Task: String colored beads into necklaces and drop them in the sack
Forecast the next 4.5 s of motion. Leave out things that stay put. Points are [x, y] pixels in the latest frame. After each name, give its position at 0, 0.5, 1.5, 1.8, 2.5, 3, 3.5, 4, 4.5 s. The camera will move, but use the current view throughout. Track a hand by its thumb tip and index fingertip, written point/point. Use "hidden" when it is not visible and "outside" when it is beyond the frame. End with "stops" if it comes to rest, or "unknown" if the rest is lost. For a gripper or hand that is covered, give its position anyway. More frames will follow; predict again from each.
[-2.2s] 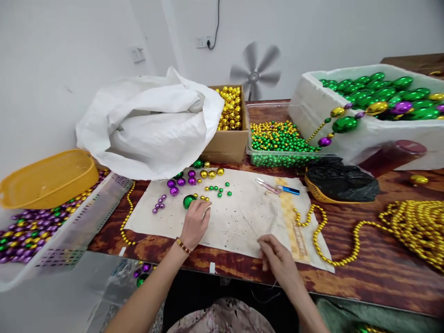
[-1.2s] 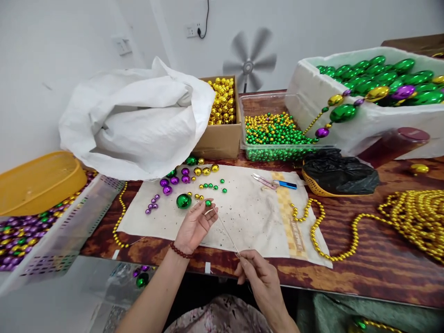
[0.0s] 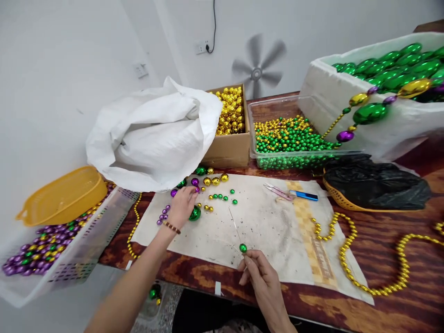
long beading needle with thread: [235, 227] [238, 234] [225, 244] [225, 244] [227, 247] [232, 227] [228, 229] [227, 232] [228, 227]
small green bead: [243, 248] [244, 254] [233, 264] [233, 264] [230, 258] [239, 252] [239, 257] [239, 259] [239, 253]
large purple bead: [196, 190] [197, 188] [206, 212] [207, 214] [218, 229] [236, 241] [234, 243] [233, 245] [233, 238]
small gold bead: [211, 209] [211, 209] [211, 209] [211, 209] [211, 209] [213, 208] [215, 206] [215, 212] [226, 221]
left hand: [199, 195]/[201, 193] [200, 190]/[198, 187] [204, 214]/[205, 203] [206, 215]/[207, 205] [218, 235]/[217, 219] [209, 210]/[212, 211] [213, 203]/[219, 200] [215, 211]/[219, 207] [226, 219]/[229, 211]
right hand: [246, 257]/[242, 259] [248, 262]/[243, 266] [237, 270]/[234, 278] [237, 271]/[235, 279] [234, 265]/[231, 273] [242, 259]/[240, 263] [243, 264]/[240, 271] [244, 266]/[240, 274] [242, 257]/[243, 252]

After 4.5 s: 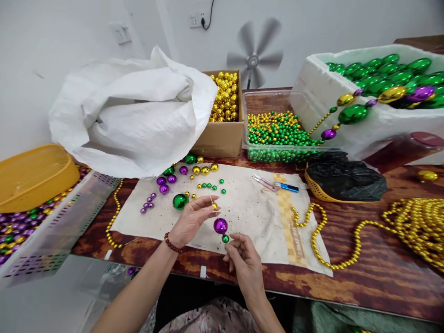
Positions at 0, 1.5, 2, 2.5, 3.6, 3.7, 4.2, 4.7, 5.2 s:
long beading needle with thread: [216, 215] hidden hidden [366, 216] [236, 216] [235, 222] [218, 238] [218, 238] [222, 240]
small green bead: [225, 239] hidden hidden [115, 234] stops
large purple bead: [221, 226] hidden hidden [124, 229] stops
small gold bead: [216, 209] [144, 222] [140, 223] [137, 223] stops
large green bead: [180, 202] [180, 202] [180, 202] [180, 203] [218, 226] [217, 225] [204, 205] [205, 205] [214, 222]
left hand: [216, 207]/[218, 199] [147, 221]/[148, 223] [139, 223]/[144, 217] [184, 208]/[179, 195] [219, 234]/[219, 213] [218, 232]/[218, 212] [203, 204]/[203, 189] [203, 206]/[204, 191] [217, 226]/[216, 205]

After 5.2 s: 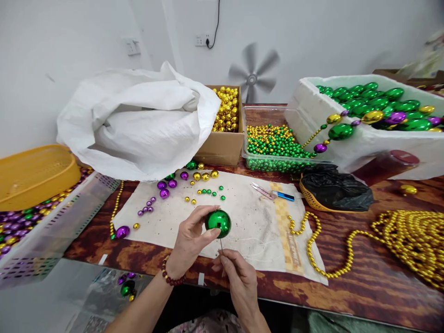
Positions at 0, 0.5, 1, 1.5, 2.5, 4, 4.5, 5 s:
long beading needle with thread: [221, 244] [238, 215] [222, 221] [221, 222] [208, 231] [326, 190] [333, 201] [337, 208]
large green bead: [218, 224] [240, 234] [228, 238] [226, 238] [218, 246] [246, 235] [183, 216] [178, 215]
small light purple bead: hidden hidden hidden hidden [195, 210] [256, 240] [189, 217] [188, 223]
left hand: [219, 229]/[218, 209] [211, 213]/[214, 205] [194, 204]/[197, 202] [158, 207]/[158, 201] [196, 205]/[199, 206] [252, 242]/[257, 230] [190, 222]/[192, 211] [199, 176]/[198, 173]
right hand: [223, 256]/[217, 255] [238, 247]/[235, 254] [232, 251]/[228, 257] [230, 253]/[228, 257] [226, 261]/[223, 271] [309, 212]/[300, 210] unknown

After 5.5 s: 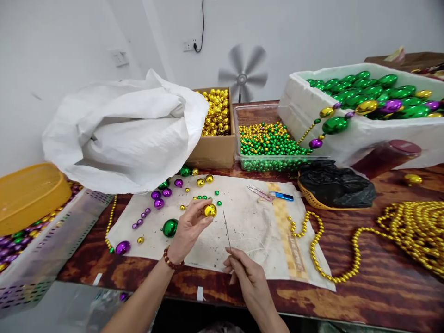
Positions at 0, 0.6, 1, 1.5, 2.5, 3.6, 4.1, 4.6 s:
long beading needle with thread: [227, 229] [216, 242] [216, 241] [219, 240] [226, 229] [224, 218] [219, 230] [215, 227]
large gold bead: [210, 211] [202, 213] [201, 214] [211, 224] [230, 245] [227, 242] [225, 246] [223, 248]
small green bead: [219, 203] [219, 203] [219, 203] [219, 203] [214, 202] [225, 224] [223, 239] [219, 238]
large purple bead: [178, 183] [178, 183] [178, 183] [178, 183] [178, 183] [178, 183] [185, 190] [196, 199]
left hand: [212, 218]/[213, 203] [206, 216]/[206, 202] [206, 217]/[206, 202] [217, 231]/[217, 215] [213, 198]/[217, 200] [213, 210]/[216, 199] [182, 182]/[178, 183] [196, 206]/[196, 192]
right hand: [232, 258]/[223, 250] [224, 269]/[217, 265] [224, 268]/[216, 265] [221, 255]/[213, 253] [236, 260]/[228, 259] [232, 255]/[226, 256] [228, 255]/[223, 265] [227, 258]/[223, 262]

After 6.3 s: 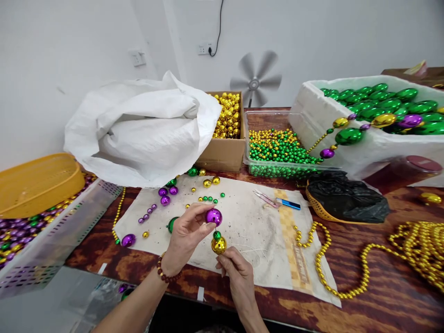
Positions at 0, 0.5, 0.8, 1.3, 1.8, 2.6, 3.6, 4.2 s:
long beading needle with thread: [216, 228] [215, 230] [217, 227] [233, 203] [228, 208] [217, 213] hidden hidden
large gold bead: [219, 245] [218, 247] [219, 242] [241, 233] [239, 238] [233, 248] [238, 249] hidden
small green bead: [217, 235] [216, 238] [217, 232] [237, 224] [233, 230] [226, 236] hidden hidden
large purple bead: [214, 217] [212, 215] [216, 219] [235, 213] [232, 217] [221, 224] [252, 232] [260, 240]
small gold bead: [194, 190] [194, 190] [194, 190] [194, 190] [195, 189] [218, 206] hidden [267, 239]
left hand: [214, 224]/[214, 207] [213, 221]/[212, 205] [217, 224]/[216, 212] [220, 199]/[223, 198] [192, 189]/[195, 188] [214, 205]/[219, 200] [260, 222]/[264, 219] [269, 242]/[272, 241]
right hand: [220, 255]/[216, 260] [220, 255]/[217, 260] [220, 251]/[217, 256] [242, 242]/[240, 244] [240, 246]/[238, 248] [239, 259]/[236, 262] [264, 232]/[259, 229] [283, 234]/[283, 233]

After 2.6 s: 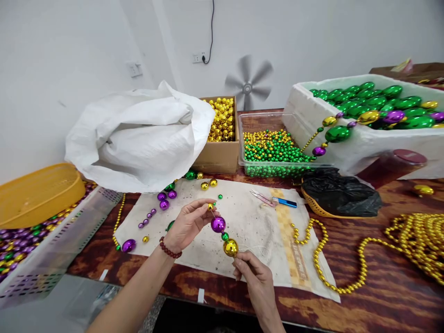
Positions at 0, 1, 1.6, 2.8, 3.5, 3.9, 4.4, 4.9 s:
long beading needle with thread: [214, 214] hidden hidden hidden hidden hidden [259, 232] [270, 229]
large gold bead: [230, 247] [235, 248] hidden hidden [165, 240] stops
small green bead: [225, 237] hidden hidden hidden [174, 241] stops
large purple bead: [218, 225] [247, 231] [257, 239] hidden [183, 240] stops
small gold bead: [211, 206] hidden [263, 237] [195, 239] stops
large green bead: [170, 187] [170, 187] [170, 187] [170, 187] [170, 183] [170, 181] [217, 233] [246, 252]
left hand: [209, 206]/[214, 201] [255, 220]/[260, 218] [267, 241]/[270, 239] [196, 238]/[196, 235] [175, 189]/[172, 184] [175, 185]/[171, 177] [219, 239]/[217, 215] [256, 262]/[245, 238]
right hand: [236, 258]/[234, 262] [259, 231]/[256, 228] [278, 232]/[279, 231] unknown

